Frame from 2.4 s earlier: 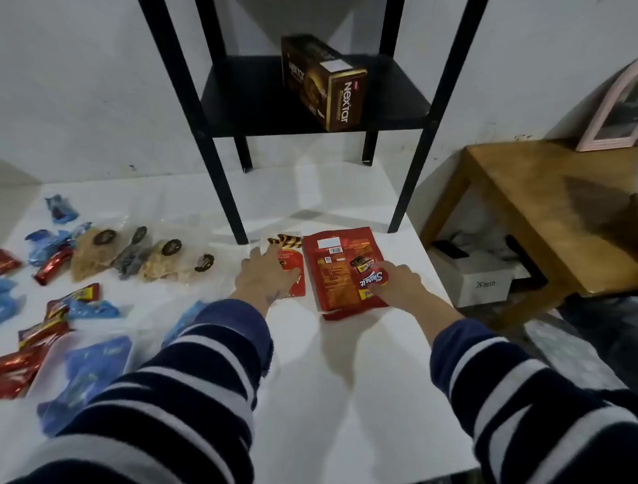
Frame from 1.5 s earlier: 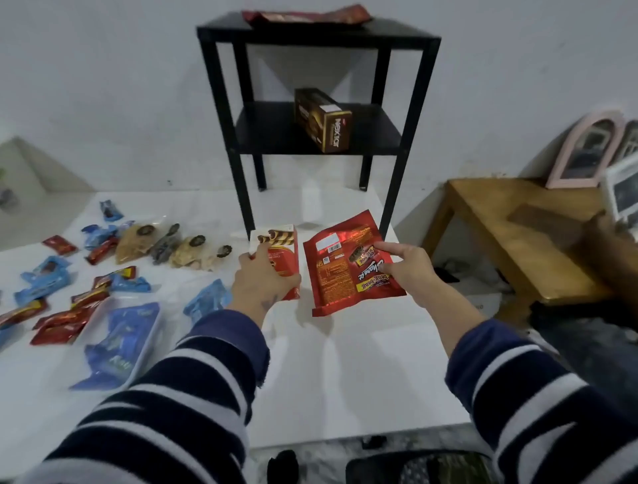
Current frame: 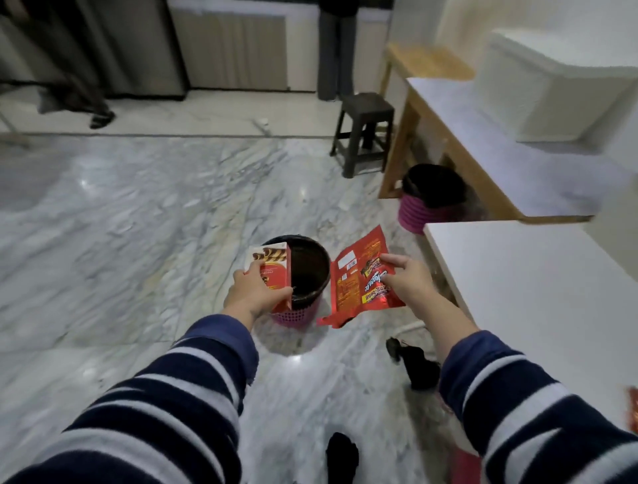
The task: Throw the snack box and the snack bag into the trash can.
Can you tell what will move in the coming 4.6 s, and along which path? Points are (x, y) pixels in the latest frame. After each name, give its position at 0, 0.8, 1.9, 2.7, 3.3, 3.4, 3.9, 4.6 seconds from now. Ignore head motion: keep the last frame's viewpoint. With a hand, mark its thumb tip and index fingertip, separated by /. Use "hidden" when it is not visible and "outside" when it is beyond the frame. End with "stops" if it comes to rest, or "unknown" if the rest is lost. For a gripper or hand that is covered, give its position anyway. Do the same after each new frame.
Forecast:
red and white snack box: (273, 275) (274, 255) hidden hidden hidden hidden hidden hidden
red snack bag: (363, 278) (311, 285) (296, 305) stops
left hand: (294, 291)/(264, 260) (285, 249)/(268, 245) (349, 165)/(345, 162) outside unknown
right hand: (381, 277)/(381, 254) (310, 245)/(308, 239) (372, 166)/(376, 167) outside unknown

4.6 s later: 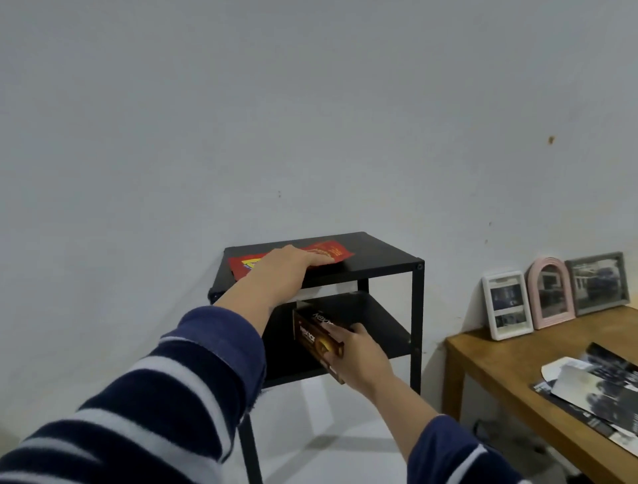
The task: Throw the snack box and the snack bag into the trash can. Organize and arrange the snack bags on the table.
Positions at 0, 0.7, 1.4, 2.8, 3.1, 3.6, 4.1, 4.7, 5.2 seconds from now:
red snack bag: (291, 256) outside hidden hidden hidden hidden hidden hidden hidden
brown Nextar box: (321, 339) outside hidden hidden hidden hidden hidden hidden hidden
right hand: (323, 350)/(323, 317) outside unknown

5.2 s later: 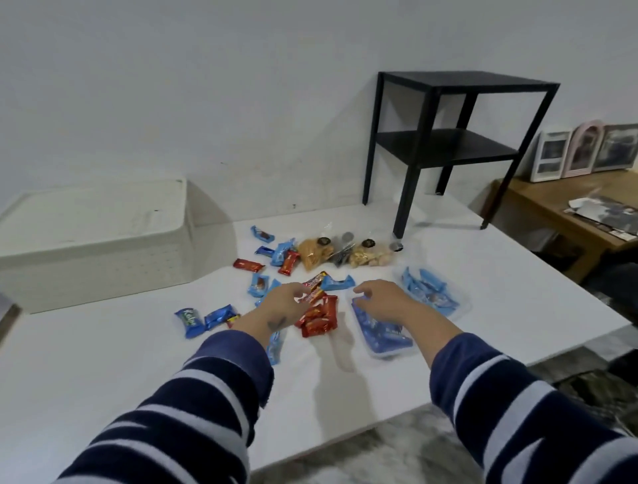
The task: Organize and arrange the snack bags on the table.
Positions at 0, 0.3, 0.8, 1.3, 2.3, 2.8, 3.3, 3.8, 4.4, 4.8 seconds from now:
clear bag of orange crackers: (315, 250) (315, 250) (324, 249) (316, 267) (313, 273) (313, 273) (312, 273) (311, 274) (311, 276) (316, 274)
left hand: (309, 300)/(311, 289) (323, 259)/(321, 244) (328, 259)/(321, 229) (322, 278)/(307, 247) (313, 278)/(296, 258) (314, 279)/(296, 258) (315, 279)/(296, 258) (314, 279)/(295, 260) (314, 280)/(295, 263) (307, 229)/(309, 244)
right hand: (354, 301)/(352, 291) (363, 251)/(362, 251) (356, 231)/(353, 232) (349, 240)/(344, 242) (323, 237)/(327, 242) (314, 235)/(314, 236) (305, 234)/(305, 236) (305, 233)/(305, 237) (330, 242)/(326, 243) (332, 237)/(315, 242)

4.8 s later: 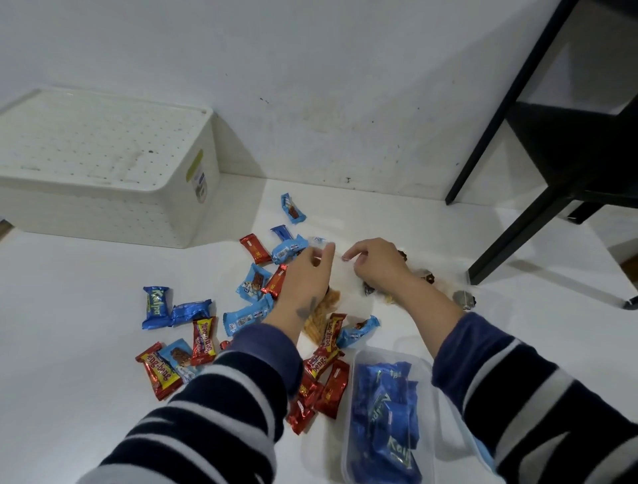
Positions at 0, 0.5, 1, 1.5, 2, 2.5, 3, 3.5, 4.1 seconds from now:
clear bag of orange crackers: (325, 304) (327, 305) (314, 295) (285, 207) (266, 171) stops
clear bag of dark cookies: (368, 287) (368, 287) (368, 287) hidden hidden hidden (386, 263) (384, 267) (364, 280)
left hand: (330, 242)/(330, 259) (330, 253)/(337, 262) (319, 322)/(302, 279) (291, 228)/(273, 190) (271, 189)/(256, 155) (283, 201)/(280, 178) (387, 277)/(376, 249) (384, 286)/(377, 248) (363, 291)/(352, 261)
right hand: (368, 260)/(340, 260) (351, 254)/(346, 261) (342, 281)/(339, 257) (306, 198)/(293, 171) (280, 171)/(270, 150) (300, 191)/(296, 183) (418, 243)/(409, 229) (436, 262)/(439, 259) (422, 262)/(420, 265)

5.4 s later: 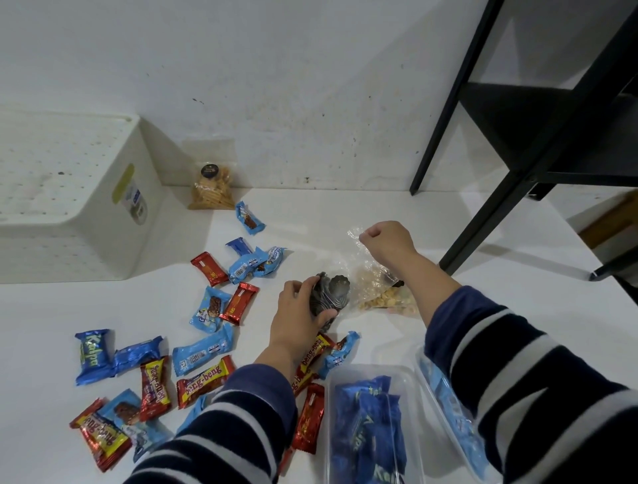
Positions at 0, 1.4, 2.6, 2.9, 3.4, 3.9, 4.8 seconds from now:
clear bag of dark cookies: (330, 294) (332, 292) (337, 299) (327, 293) (320, 290) (282, 205) (260, 195)
left hand: (333, 306)/(317, 273) (335, 304)/(316, 274) (344, 252)/(352, 261) (332, 301)/(318, 265) (317, 305)/(306, 267) (201, 234)/(200, 222) (208, 231)/(204, 219)
right hand: (365, 236)/(367, 249) (392, 266)/(379, 255) (367, 252)/(363, 262) (358, 236)/(353, 244) (334, 292)/(326, 257) (299, 205)/(293, 176) (279, 208)/(275, 193)

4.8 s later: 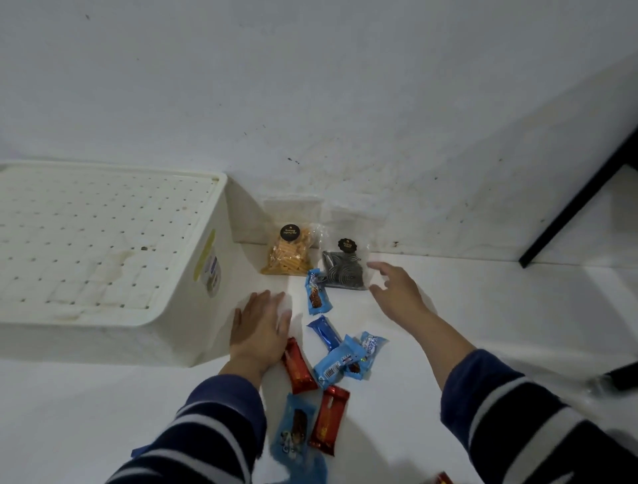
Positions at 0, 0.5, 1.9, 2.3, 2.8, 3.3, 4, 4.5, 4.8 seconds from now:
clear bag of yellow snacks: (549, 444) (549, 444) (512, 446) (519, 447) (517, 444) (517, 445) (511, 439) (518, 440) (521, 446)
left hand: (287, 308)/(280, 289) (495, 414)/(468, 362) (490, 436)/(467, 383) (499, 440)/(463, 384) (495, 438)/(470, 384) (499, 440)/(472, 385) (499, 441)/(473, 385) (500, 437)/(467, 385) (504, 441)/(469, 391)
right hand: (372, 284)/(366, 263) (526, 386)/(503, 364) (566, 403)/(554, 408) (564, 405)/(590, 417) (544, 384)/(558, 396) (537, 378)/(550, 387) (518, 361)/(505, 362) (567, 406)/(553, 398) (573, 406)/(554, 408)

